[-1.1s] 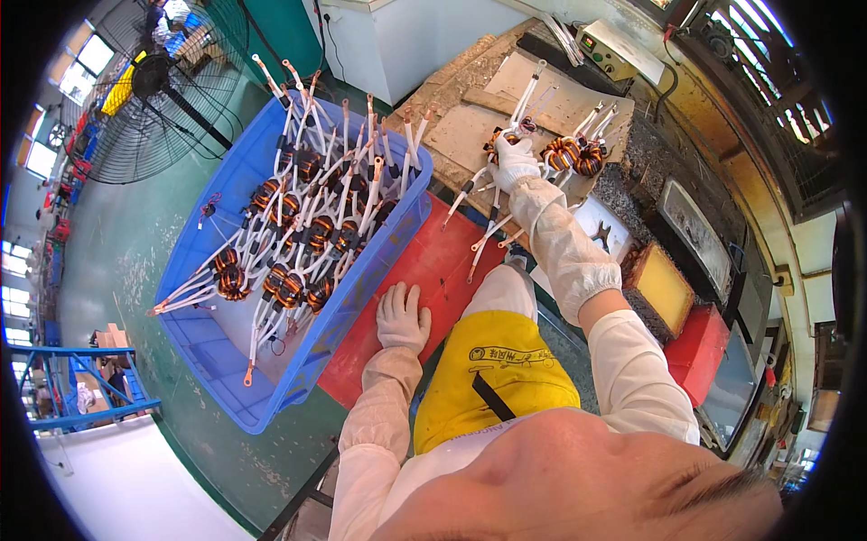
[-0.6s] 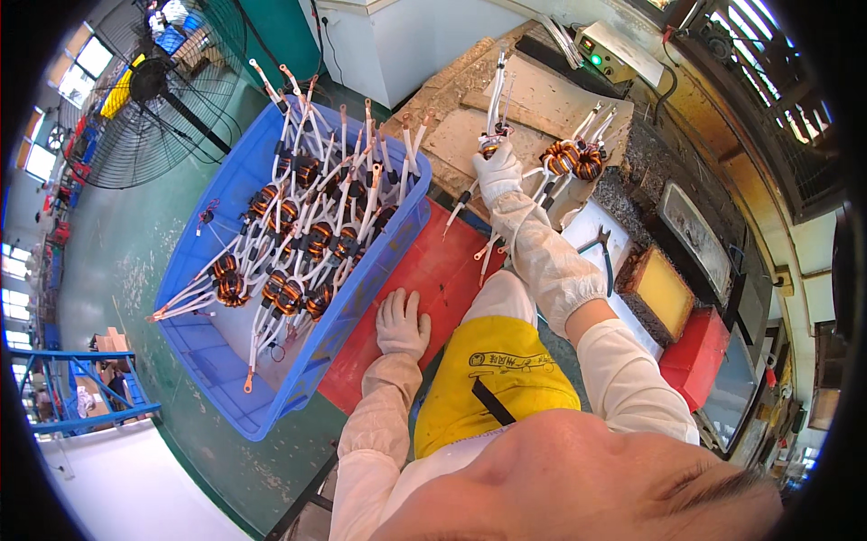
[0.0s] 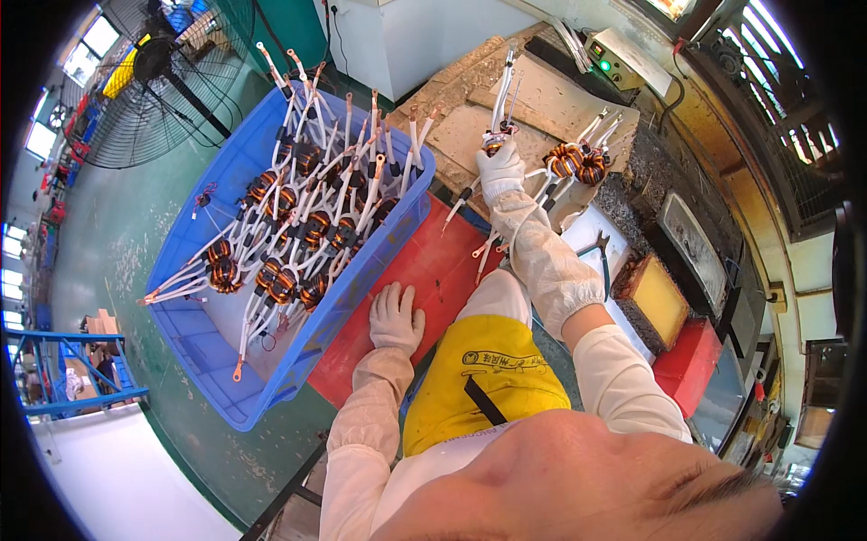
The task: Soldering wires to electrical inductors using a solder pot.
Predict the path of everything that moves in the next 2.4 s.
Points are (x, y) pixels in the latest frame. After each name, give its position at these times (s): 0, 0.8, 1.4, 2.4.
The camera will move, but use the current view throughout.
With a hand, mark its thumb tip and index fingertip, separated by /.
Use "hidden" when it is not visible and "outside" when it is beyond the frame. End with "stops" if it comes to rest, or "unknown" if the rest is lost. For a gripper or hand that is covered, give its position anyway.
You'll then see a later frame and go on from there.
copper coil inductor with white leads: (496, 141) (507, 149) (506, 148) (519, 174)
right hand: (479, 153)/(506, 144) (488, 175)/(501, 162) (492, 170)/(500, 154) (458, 348)/(448, 328)

